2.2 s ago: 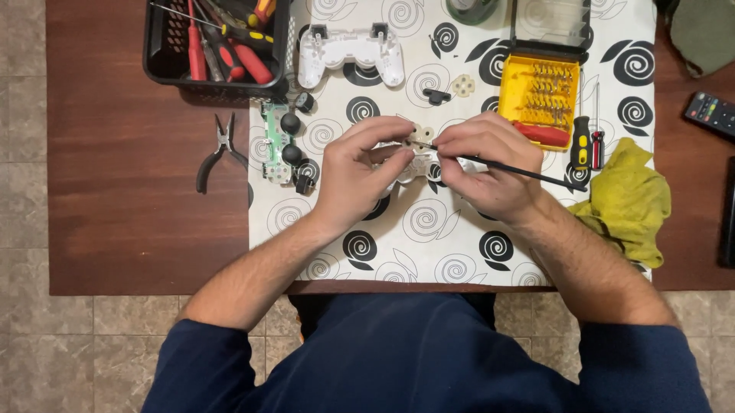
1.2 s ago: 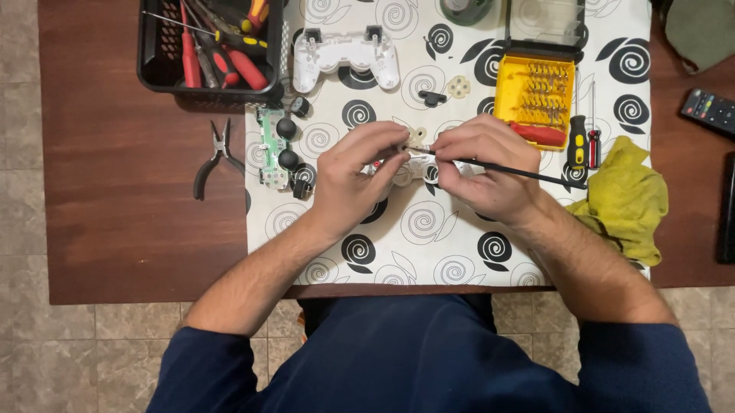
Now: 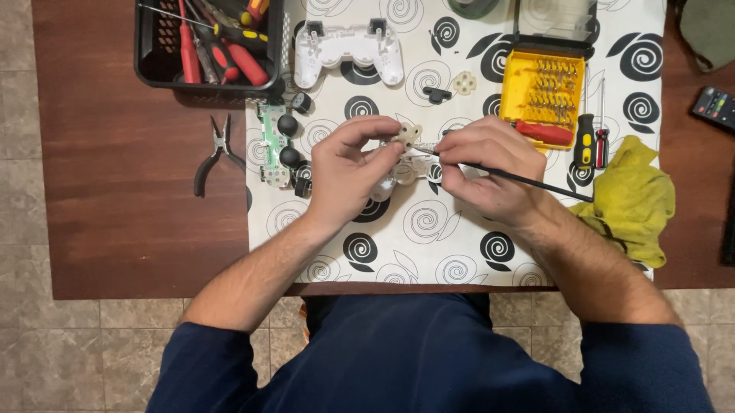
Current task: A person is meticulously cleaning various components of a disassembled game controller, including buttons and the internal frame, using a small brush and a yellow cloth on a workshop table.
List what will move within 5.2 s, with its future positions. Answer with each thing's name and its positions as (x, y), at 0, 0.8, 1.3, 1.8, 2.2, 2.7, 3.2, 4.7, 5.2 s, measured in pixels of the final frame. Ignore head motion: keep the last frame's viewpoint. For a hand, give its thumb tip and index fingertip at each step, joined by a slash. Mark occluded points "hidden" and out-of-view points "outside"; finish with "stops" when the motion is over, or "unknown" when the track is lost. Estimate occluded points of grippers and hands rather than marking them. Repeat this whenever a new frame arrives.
thin black paintbrush: (503, 174) (506, 173) (482, 169) (479, 171) (499, 166) (501, 166) (600, 125) (510, 183) (521, 175)
translucent rubber button pad: (407, 135) (411, 139) (413, 144) (424, 156) (426, 155) (427, 159) (420, 146) stops
left hand: (398, 146)/(395, 126) (403, 148)/(399, 129) (404, 152)/(400, 126) (416, 163)/(417, 147) (406, 155)/(412, 142) (415, 171)/(412, 146) (407, 156)/(405, 134) (409, 155)/(397, 125) (409, 153)/(407, 136)
right hand: (439, 150)/(439, 161) (439, 149)/(442, 159) (436, 144)/(437, 127) (426, 153)/(427, 159) (441, 143)/(439, 161) (440, 150)/(443, 167) (509, 130)/(515, 128) (445, 158)/(438, 162) (448, 155)/(443, 162)

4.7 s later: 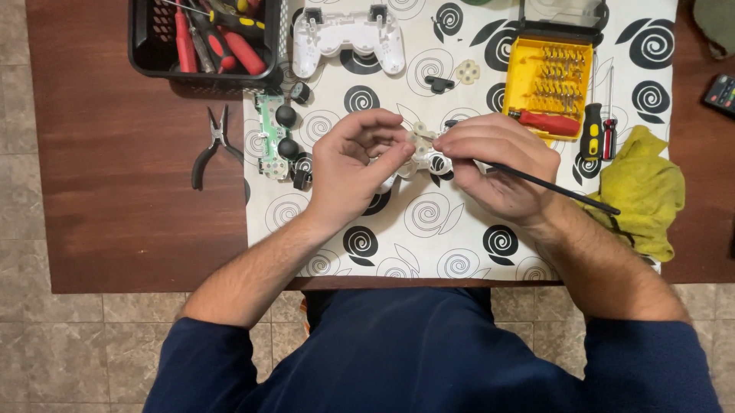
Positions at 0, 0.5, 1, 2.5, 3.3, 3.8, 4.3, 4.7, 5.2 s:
thin black paintbrush: (514, 173) (526, 165) (522, 169) (518, 154) (506, 158) (505, 158) (473, 151) (508, 143) (509, 158)
translucent rubber button pad: (420, 137) (423, 135) (422, 141) (407, 135) (402, 133) (406, 132) (417, 141) (452, 122) (450, 160)
left hand: (410, 145)/(397, 114) (410, 143)/(408, 125) (413, 148)/(409, 121) (399, 140)/(395, 124) (390, 135)/(386, 118) (396, 139)/(392, 121) (405, 140)/(400, 122) (386, 121)/(385, 109) (437, 159)/(443, 147)
right hand: (447, 148)/(439, 152) (450, 144)/(445, 152) (444, 148)/(439, 155) (444, 138)/(440, 143) (442, 138)/(436, 147) (443, 140)/(436, 148) (422, 151)/(426, 124) (451, 123)/(461, 123) (446, 156)/(464, 153)

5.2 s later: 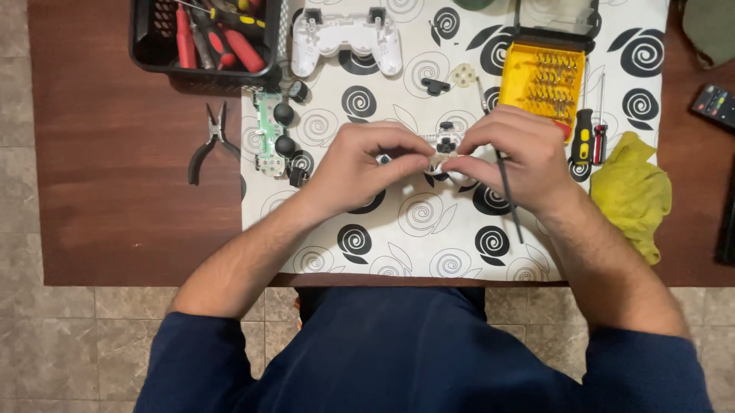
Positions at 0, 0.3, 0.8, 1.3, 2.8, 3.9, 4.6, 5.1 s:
thin black paintbrush: (500, 161) (575, 136) (553, 145) (547, 147) (478, 158) (498, 144) (492, 152) (482, 152)
translucent rubber button pad: (442, 161) (440, 89) (438, 66) (435, 71) stops
left hand: (430, 160)/(436, 148) (424, 98)/(428, 90) (425, 55)/(437, 49) (427, 58)/(432, 60) (383, 141)/(384, 135) (386, 150)/(389, 136) (386, 148)/(384, 133) (409, 176)/(403, 160)
right hand: (439, 158)/(456, 154) (526, 119)/(532, 116) (498, 130)/(511, 130) (495, 130)/(507, 131) (445, 160)/(443, 154) (459, 155)/(464, 122) (457, 145)/(457, 136) (451, 153)/(452, 146)

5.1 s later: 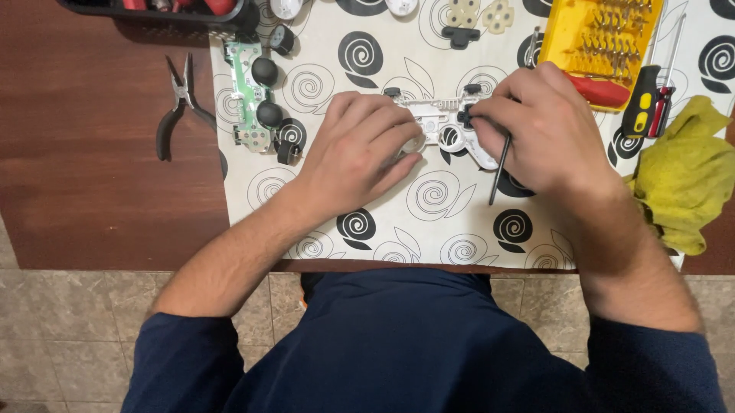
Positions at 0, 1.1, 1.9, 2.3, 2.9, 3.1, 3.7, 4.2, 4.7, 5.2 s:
thin black paintbrush: (512, 119) (498, 114) (512, 120) (514, 138) (652, 136) (614, 126) (614, 171) (604, 186) (621, 161) (612, 138)
black cross-shaped D-pad button: (466, 116) (465, 116) (458, 123) (453, 145) (440, 138) (439, 135) (448, 143) (448, 145) (433, 133) (406, 95)
left hand: (422, 152)/(415, 134) (424, 147)/(415, 138) (434, 162)/(421, 134) (458, 164)/(457, 127) (433, 156)/(433, 109) (433, 155)/(433, 111) (439, 158)/(448, 122) (441, 163)/(446, 124) (429, 145)/(434, 110) (406, 115)/(405, 74)
right hand: (472, 120)/(475, 110) (474, 118)/(483, 119) (468, 125)/(467, 120) (459, 133)/(464, 131) (590, 133)/(573, 105) (552, 115)/(555, 111) (524, 158)/(528, 153) (509, 166)/(513, 161) (561, 141)/(569, 144) (576, 139)/(555, 121)

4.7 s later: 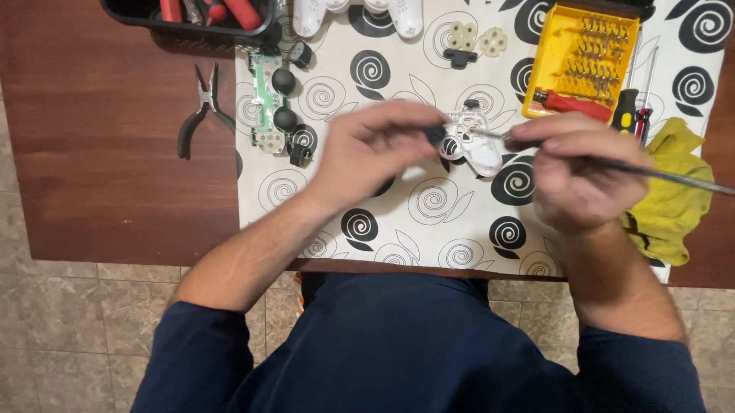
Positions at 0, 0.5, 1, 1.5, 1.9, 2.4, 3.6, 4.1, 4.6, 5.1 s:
thin black paintbrush: (599, 162) (593, 145) (573, 159) (565, 171) (537, 198) (556, 182) (550, 196) (547, 186) (556, 183) (552, 188)
black cross-shaped D-pad button: (435, 133) (413, 99) (431, 121) (434, 128) (436, 131) stops
left hand: (431, 148)/(436, 116) (411, 119)/(411, 83) (424, 140)/(430, 102) (425, 146)/(431, 110) (429, 149)/(436, 114) (431, 149)/(436, 116) (429, 145)/(433, 120) stops
right hand: (548, 145)/(555, 147) (561, 145)/(543, 130) (537, 152)/(517, 135) (523, 159)/(507, 143) (494, 185)/(482, 161) (506, 167)/(500, 147) (484, 167)/(500, 163) (496, 163)/(505, 157) (502, 155)/(507, 151) (500, 163)/(504, 157)

